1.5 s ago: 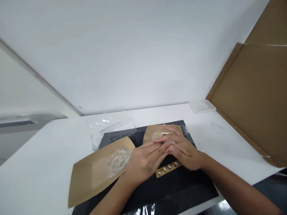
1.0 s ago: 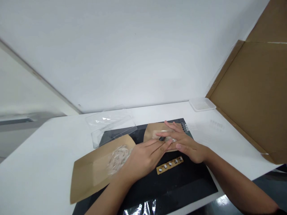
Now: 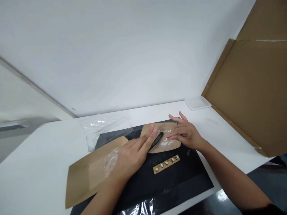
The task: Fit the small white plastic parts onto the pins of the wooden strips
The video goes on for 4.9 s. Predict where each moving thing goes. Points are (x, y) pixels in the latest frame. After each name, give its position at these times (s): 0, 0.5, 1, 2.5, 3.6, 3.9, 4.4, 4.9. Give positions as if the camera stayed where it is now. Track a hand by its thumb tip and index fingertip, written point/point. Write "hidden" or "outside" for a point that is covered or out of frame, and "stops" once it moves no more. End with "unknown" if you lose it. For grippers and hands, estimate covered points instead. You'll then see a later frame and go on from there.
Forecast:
left hand: (145, 142)/(156, 131) (169, 154)/(171, 135) (159, 143)/(153, 121) (152, 146)/(163, 139) (156, 151)/(163, 149) (161, 156)/(165, 155) (158, 150)/(166, 144) (161, 153)/(164, 154)
right hand: (170, 137)/(167, 138) (183, 134)/(159, 122) (190, 127)/(154, 129) (166, 140)/(170, 140) (169, 133)/(166, 135) (168, 136)/(164, 125) (182, 136)/(175, 122) (183, 159)/(180, 153)

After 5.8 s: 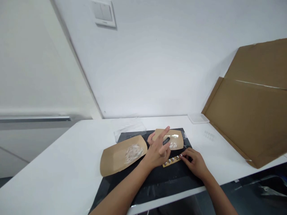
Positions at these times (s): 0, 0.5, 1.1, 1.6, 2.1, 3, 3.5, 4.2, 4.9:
small metal pin with white top: (181, 156) (182, 152) (169, 142) (172, 140) (172, 140) (171, 143) (170, 142) (171, 140) (171, 140)
left hand: (164, 146)/(170, 148) (167, 146)/(173, 144) (167, 139)/(169, 140) (169, 141)/(174, 140) (169, 142)/(173, 140) (169, 145)/(172, 145) (167, 143)/(169, 143) (167, 142)/(173, 138) (168, 142)/(171, 139)
right hand: (181, 156)/(181, 157) (183, 152)/(183, 153) (169, 146)/(169, 146) (172, 143)/(172, 145) (173, 143)/(172, 145) (171, 144)/(172, 147) (171, 145)/(170, 145) (171, 143)/(171, 142) (173, 142)/(172, 141)

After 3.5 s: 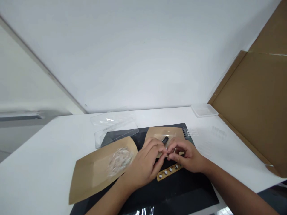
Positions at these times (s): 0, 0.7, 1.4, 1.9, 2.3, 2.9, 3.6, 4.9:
small metal pin with white top: (167, 154) (168, 151) (167, 150) (168, 149) (168, 150) (168, 148) (166, 151) (168, 151)
left hand: (163, 153)/(166, 155) (163, 153)/(171, 149) (163, 153)/(168, 149) (164, 152)/(167, 148) (165, 152)/(168, 150) (165, 150)/(168, 148) (164, 152)/(168, 151) (164, 153)/(167, 151)
right hand: (168, 158)/(167, 155) (168, 153)/(168, 152) (172, 151)/(170, 152) (172, 150)/(170, 153) (172, 150)/(171, 153) (170, 151)/(169, 150) (169, 154)/(167, 154) (170, 155)/(169, 152)

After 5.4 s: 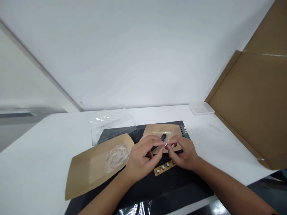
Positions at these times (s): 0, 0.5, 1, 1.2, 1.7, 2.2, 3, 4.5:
right hand: (169, 147)/(166, 145) (169, 146)/(169, 150) (168, 146)/(168, 148) (168, 146)/(169, 149) stops

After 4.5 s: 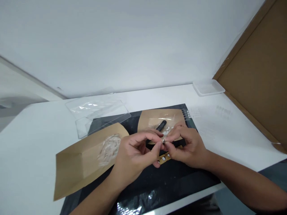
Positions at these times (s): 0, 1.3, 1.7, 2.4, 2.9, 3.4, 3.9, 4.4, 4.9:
small metal pin with white top: (163, 142) (162, 137) (161, 136) (164, 140) (163, 141) (163, 138) (162, 140) stops
left hand: (163, 145)/(164, 144) (159, 140)/(163, 139) (160, 140)/(163, 138) (158, 147)/(164, 145) (159, 144)/(162, 144) (158, 141)/(166, 137) (160, 142)/(163, 141) (160, 142)/(159, 149) (161, 143)/(158, 150)
right hand: (166, 144)/(168, 147) (168, 138)/(165, 140) (167, 136)/(164, 139) (168, 144)/(166, 144) (164, 147)/(164, 145) (167, 138)/(165, 138) (167, 142)/(164, 143) stops

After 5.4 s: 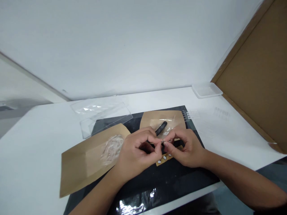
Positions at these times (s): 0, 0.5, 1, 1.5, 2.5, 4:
small metal pin with white top: (163, 142) (161, 143) (163, 140) (165, 139) (166, 138) (167, 127)
left hand: (162, 143)/(161, 148) (160, 143)/(159, 147) (161, 143)/(165, 141) (161, 140)/(164, 140) (163, 138)/(165, 140) (144, 125)/(144, 127)
right hand: (165, 144)/(165, 146) (163, 143)/(161, 146) (165, 140)/(163, 142) (165, 139)/(161, 142) (166, 140)/(164, 140) (168, 128)/(169, 127)

